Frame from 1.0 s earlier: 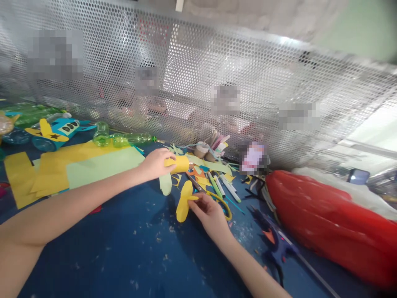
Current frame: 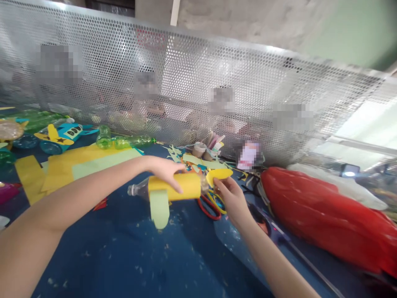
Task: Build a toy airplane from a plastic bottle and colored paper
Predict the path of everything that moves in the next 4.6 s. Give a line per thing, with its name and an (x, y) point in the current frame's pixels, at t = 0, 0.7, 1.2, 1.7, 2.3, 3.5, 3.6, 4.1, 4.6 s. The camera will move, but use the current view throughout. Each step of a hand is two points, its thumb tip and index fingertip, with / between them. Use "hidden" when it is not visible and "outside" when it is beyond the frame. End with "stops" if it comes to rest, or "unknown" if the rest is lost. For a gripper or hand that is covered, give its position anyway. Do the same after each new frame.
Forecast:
plastic bottle with yellow wrap and green wings: (171, 187) (178, 164) (168, 168) (169, 198) (169, 192) (173, 193) (173, 194) stops
yellow paper tail piece: (218, 175) (173, 207) (228, 171) (217, 174) (194, 227) stops
dark blue hot glue gun: (269, 227) (269, 227) (269, 227) hidden hidden (227, 195) (223, 200) (215, 201) (212, 203)
left hand: (180, 193)/(185, 176) (188, 153)/(193, 158) (181, 165)/(182, 158) (176, 211)/(180, 189) (184, 203)/(178, 183) (181, 205)/(173, 188) (181, 205)/(173, 189) (182, 208)/(176, 191) (182, 208)/(176, 192)
right hand: (214, 178)/(213, 178) (176, 205)/(174, 200) (226, 173)/(218, 170) (219, 174)/(217, 171) (233, 216)/(233, 218) (211, 200)/(207, 198) (210, 204)/(207, 204) (205, 204)/(205, 220) (203, 207)/(204, 222)

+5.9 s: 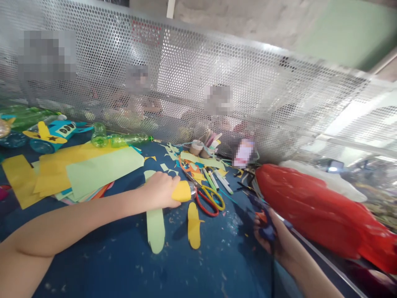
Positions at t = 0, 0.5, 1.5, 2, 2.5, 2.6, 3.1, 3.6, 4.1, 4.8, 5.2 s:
plastic bottle with yellow wrap and green wings: (174, 192) (173, 192) (170, 196) (171, 196) (171, 195) (171, 195) (172, 195) (172, 195) (172, 193) (171, 183) (185, 171)
yellow paper tail piece: (194, 225) (194, 225) (187, 193) (186, 192) (186, 193) (186, 193) (186, 193) (186, 194) (185, 193) (186, 182) (210, 176)
left hand: (180, 204)/(176, 182) (180, 203)/(175, 182) (179, 204)/(175, 191) (179, 203)/(183, 172) (179, 203)/(187, 167) (178, 203)/(187, 167) (179, 204)/(187, 168) (178, 204)/(188, 172) (178, 204)/(186, 172) (180, 198)/(185, 157) (170, 144)/(167, 133)
right hand: (260, 207)/(258, 215) (247, 221)/(265, 241) (193, 188)/(191, 189) (190, 190)/(188, 190) (189, 191)/(189, 191) (190, 191)/(188, 191) (189, 191)/(185, 191) (190, 193)/(188, 190) (189, 198)/(189, 186) (199, 181)/(194, 170) (215, 173)/(209, 167)

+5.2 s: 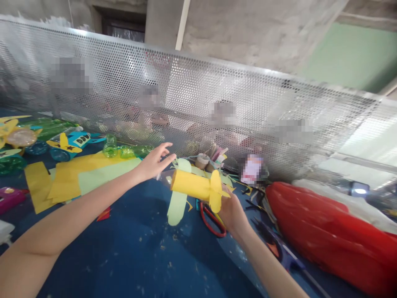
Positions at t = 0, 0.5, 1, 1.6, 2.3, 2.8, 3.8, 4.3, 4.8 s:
plastic bottle with yellow wrap and green wings: (190, 185) (190, 187) (187, 187) (182, 174) (164, 168) (164, 167) (168, 166) (163, 164) (163, 164)
yellow paper tail piece: (215, 191) (215, 193) (211, 194) (202, 177) (179, 166) (178, 166) (177, 161) stops
light green paper strip: (203, 173) (203, 173) (203, 173) (203, 173) (203, 173) (203, 173) (203, 173) (214, 172) (220, 159)
left hand: (176, 157)/(174, 147) (176, 183)/(180, 172) (174, 184)/(180, 177) (170, 171)/(172, 173) (156, 163)/(154, 158) (155, 162)/(154, 159) (171, 166)/(170, 171) (190, 217)/(182, 220) (191, 220)/(181, 221)
right hand: (221, 188)/(214, 181) (222, 191)/(217, 185) (217, 192)/(213, 185) (217, 191)/(216, 186) (198, 212)/(193, 211) (192, 222)/(185, 222) (200, 191)/(195, 185) (196, 176)/(194, 174) (227, 163)/(224, 158)

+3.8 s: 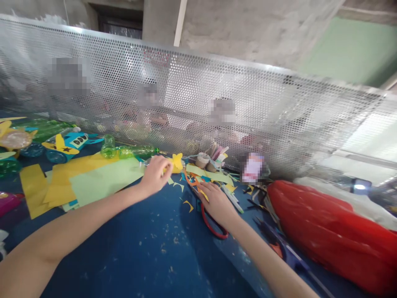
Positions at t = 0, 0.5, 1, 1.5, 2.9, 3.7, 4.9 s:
light green paper strip: (208, 175) (216, 174) (223, 160) (226, 157) (176, 221) (177, 221) (190, 218)
left hand: (171, 167)/(170, 172) (192, 220)/(183, 222) (192, 222)/(183, 223) (192, 221)/(185, 223) (182, 188)/(181, 186) (184, 189)/(183, 186) (180, 189)/(184, 184)
right hand: (201, 192)/(196, 186) (196, 177)/(194, 174) (228, 163)/(225, 158) (231, 160)/(237, 154) (188, 240)/(171, 239) (185, 239)/(176, 238) (194, 221)/(191, 207)

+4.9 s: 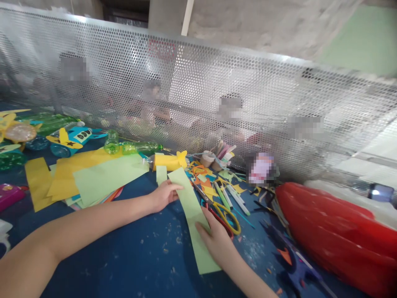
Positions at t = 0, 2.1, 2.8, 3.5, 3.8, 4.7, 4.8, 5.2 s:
light green paper strip: (194, 219) (217, 174) stops
large light green paper sheet: (109, 175) (109, 175) (109, 175) (105, 177) (104, 175) (143, 218) (143, 219) (140, 226)
left hand: (184, 188)/(188, 183) (191, 189)/(190, 200) (192, 194)/(190, 203) (140, 181)/(134, 178) (141, 181)/(137, 186) (147, 247)/(160, 241) (147, 247)/(159, 242) (165, 214)/(156, 213)
right hand: (198, 221)/(194, 206) (213, 168)/(214, 167) (216, 172)/(216, 169) (192, 217)/(188, 218) (194, 219)/(188, 220) (197, 232)/(187, 233) (197, 233)/(187, 235) (188, 233)/(187, 236)

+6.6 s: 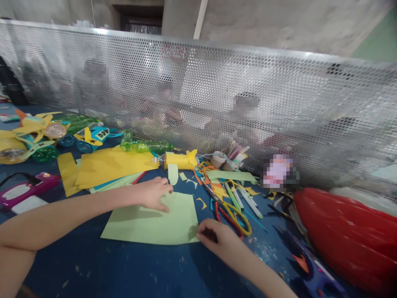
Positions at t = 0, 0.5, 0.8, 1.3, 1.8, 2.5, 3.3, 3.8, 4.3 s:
large light green paper sheet: (154, 218) (157, 211) (157, 212) (163, 212) (160, 211) (160, 210) (162, 209) (171, 203) (206, 213)
left hand: (170, 213)/(171, 196) (169, 231)/(160, 233) (168, 230)/(164, 232) (139, 220)/(134, 228) (132, 218)/(134, 221) (130, 217)/(134, 213) (124, 224)/(136, 226) (122, 200)/(140, 198) (140, 231)/(150, 208)
right hand: (200, 234)/(200, 238) (199, 224)/(202, 231) (202, 221)/(202, 227) (200, 224)/(203, 232) (198, 223)/(203, 231) (197, 222)/(202, 231) (202, 224)/(204, 233) (218, 222)/(215, 224) (197, 273)/(190, 262)

